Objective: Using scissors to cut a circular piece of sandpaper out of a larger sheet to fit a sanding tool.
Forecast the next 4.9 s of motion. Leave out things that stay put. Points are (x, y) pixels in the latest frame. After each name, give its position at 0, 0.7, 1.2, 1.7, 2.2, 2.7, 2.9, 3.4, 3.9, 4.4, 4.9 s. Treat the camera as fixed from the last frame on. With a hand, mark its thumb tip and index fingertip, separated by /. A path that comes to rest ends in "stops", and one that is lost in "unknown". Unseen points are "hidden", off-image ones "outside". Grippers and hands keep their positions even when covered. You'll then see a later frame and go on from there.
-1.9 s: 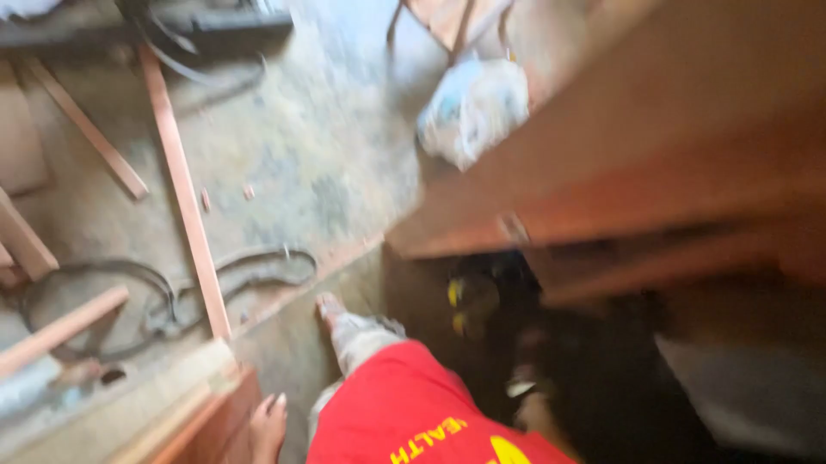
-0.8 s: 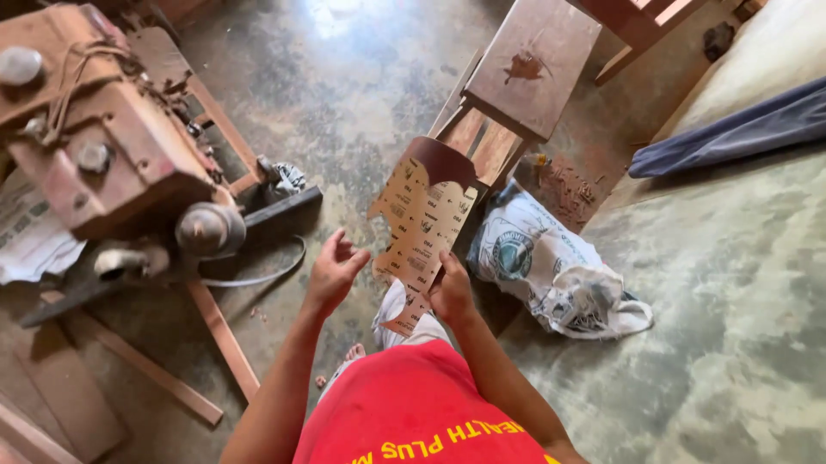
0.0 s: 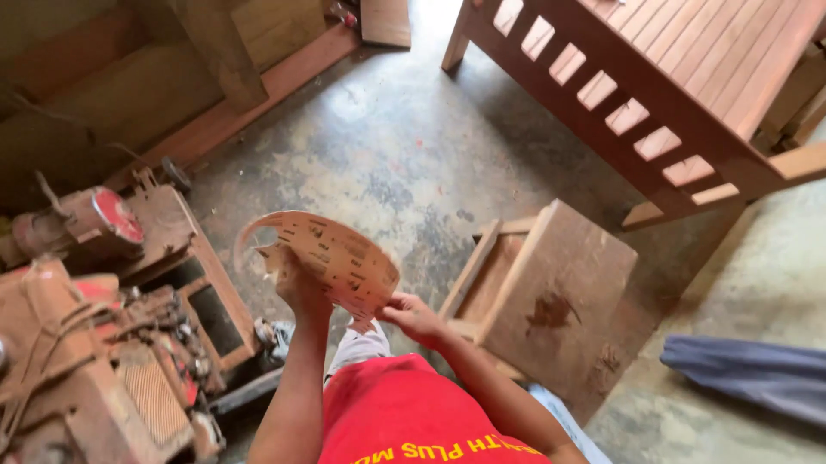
sandpaper sheet with circular cutouts: (333, 262) (410, 106) outside outside outside outside outside outside outside outside outside
left hand: (284, 250)/(299, 243) (406, 60)/(400, 59) outside/(339, 10) outside outside outside outside outside outside outside outside
right hand: (380, 313)/(371, 306) (435, 82)/(429, 94) outside outside outside outside outside outside outside outside outside

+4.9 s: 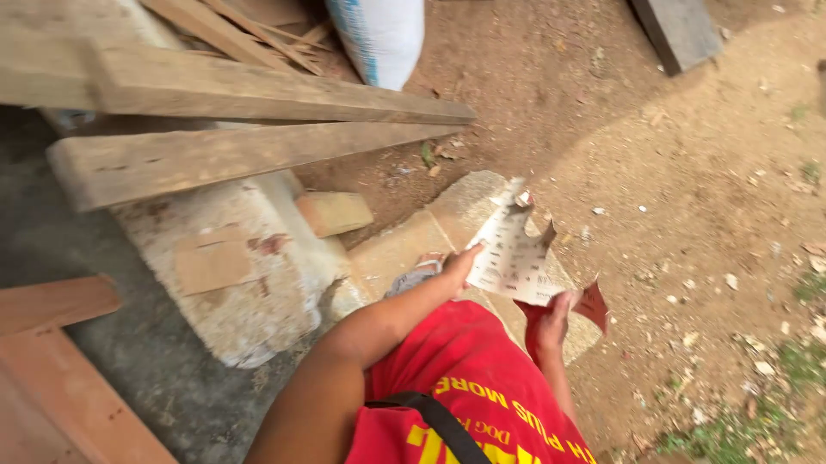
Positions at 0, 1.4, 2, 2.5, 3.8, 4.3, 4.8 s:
sandpaper sheet with circular cutouts: (519, 262) outside outside outside outside outside outside
left hand: (484, 243)/(481, 259) outside outside outside outside outside outside
right hand: (570, 296)/(550, 287) outside outside outside outside outside outside

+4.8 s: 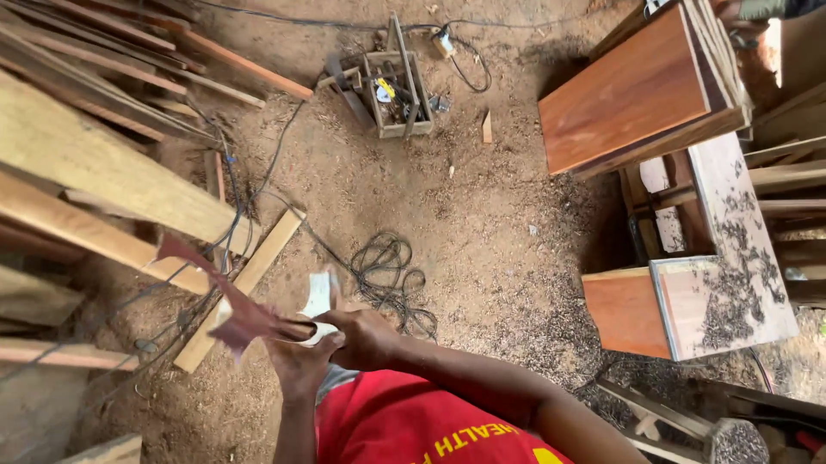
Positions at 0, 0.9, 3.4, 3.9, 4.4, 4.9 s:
sandpaper sheet with circular cutouts: (268, 320) (240, 24) hidden hidden (298, 102) (202, 5)
black-handled scissors: hidden hidden (402, 103) (394, 116) (381, 94) (367, 27)
black-handled putty knife: hidden hidden (412, 109) (406, 112) (389, 76) (373, 3)
left hand: (339, 329)/(277, 313) (257, 44)/(246, 35) unknown
right hand: (327, 351)/(309, 325) (402, 120)/(416, 115) (397, 113)/(402, 114) (393, 121)/(400, 120) (383, 84)/(392, 88) (366, 17)/(377, 21)

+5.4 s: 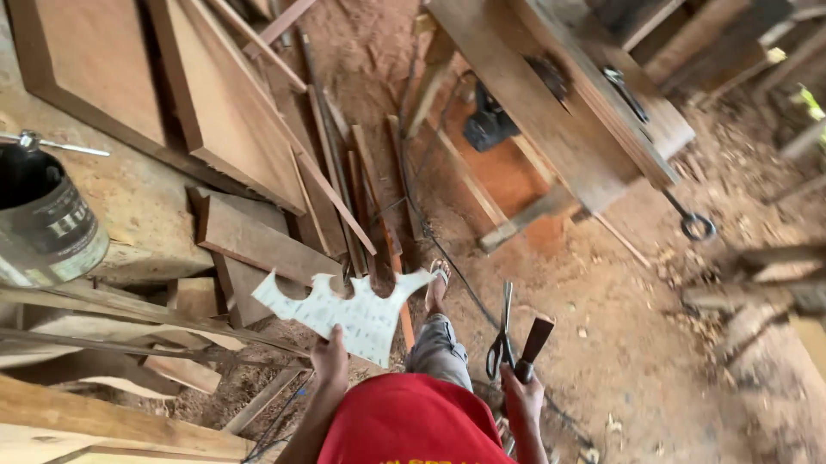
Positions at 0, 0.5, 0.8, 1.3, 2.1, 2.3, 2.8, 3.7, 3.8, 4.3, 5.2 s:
sandpaper sheet with circular cutouts: (346, 313) (321, 150) (303, 97) outside outside outside outside outside outside outside outside
black-handled scissors: (502, 338) (516, 164) (512, 112) outside outside outside outside outside outside outside outside
black-handled putty knife: (532, 351) (555, 139) (550, 71) outside outside outside outside outside outside outside outside
left hand: (337, 324)/(342, 333) (323, 169)/(318, 175) (310, 117)/(302, 120) outside outside outside outside outside outside outside outside
right hand: (506, 365)/(508, 376) (525, 190)/(530, 196) (520, 135)/(523, 140) outside outside outside outside outside outside outside outside

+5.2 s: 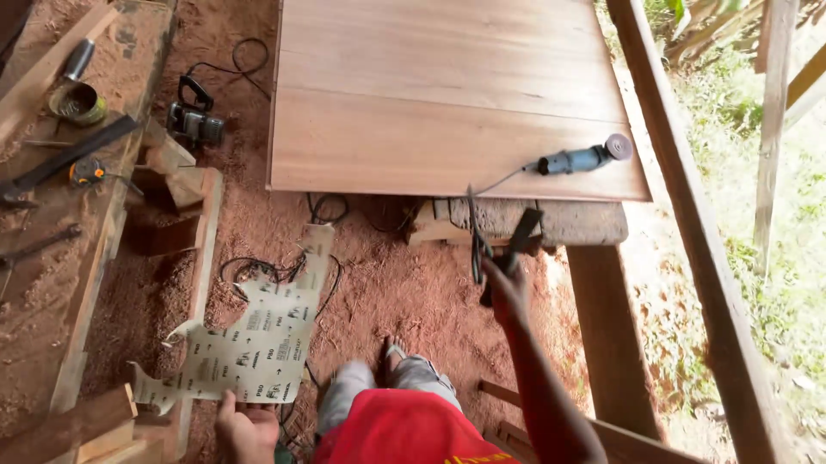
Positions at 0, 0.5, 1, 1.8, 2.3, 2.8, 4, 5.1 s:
sandpaper sheet with circular cutouts: (252, 342) (242, 224) (338, 139) (353, 118) stops
black-handled scissors: (476, 238) (458, 116) (430, 126) stops
black-handled putty knife: (514, 247) (446, 116) (442, 125) (472, 134) (472, 126) stops
thin pen-like stick: (47, 143) (47, 143) (47, 143) (47, 143) (47, 143) (53, 143) (421, 131) (404, 91)
left hand: (225, 392)/(233, 374) (222, 261)/(229, 247) (307, 143)/(314, 148) (220, 171)/(219, 177) (84, 171)/(84, 177) (83, 140)/(86, 157) (344, 133)/(344, 142) (277, 170)/(277, 164)
right hand: (484, 263)/(491, 260) (433, 145)/(447, 138) (430, 155)/(443, 152) (468, 162)/(492, 152) unknown

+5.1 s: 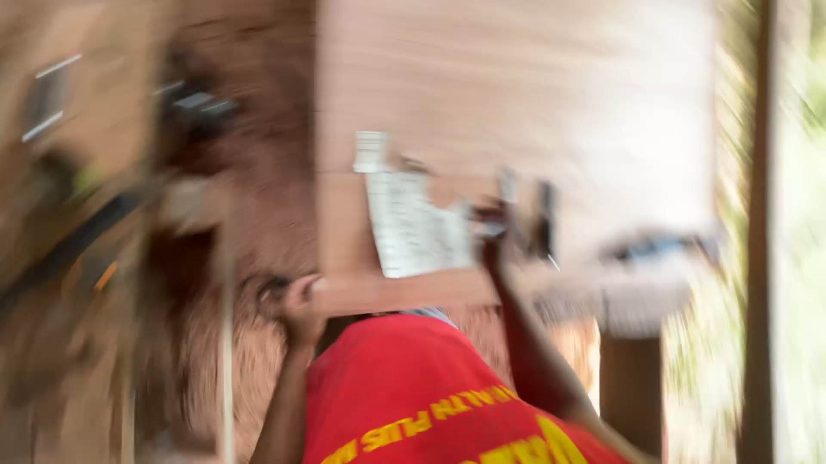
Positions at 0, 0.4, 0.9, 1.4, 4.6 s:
thin pen-like stick: (490, 228) (508, 297) (662, 260) (638, 268) outside
blue angle grinder with sanding disc: (656, 247) (656, 247) (664, 237) (636, 243) (654, 222)
left hand: (319, 282)/(318, 272) (305, 250)/(301, 250) (389, 255)/(382, 255) (463, 262)/(456, 256) (627, 233)/(636, 219)
right hand: (470, 246)/(473, 232) (506, 283)/(508, 274) (640, 244)/(667, 265) (606, 249)/(639, 264) outside

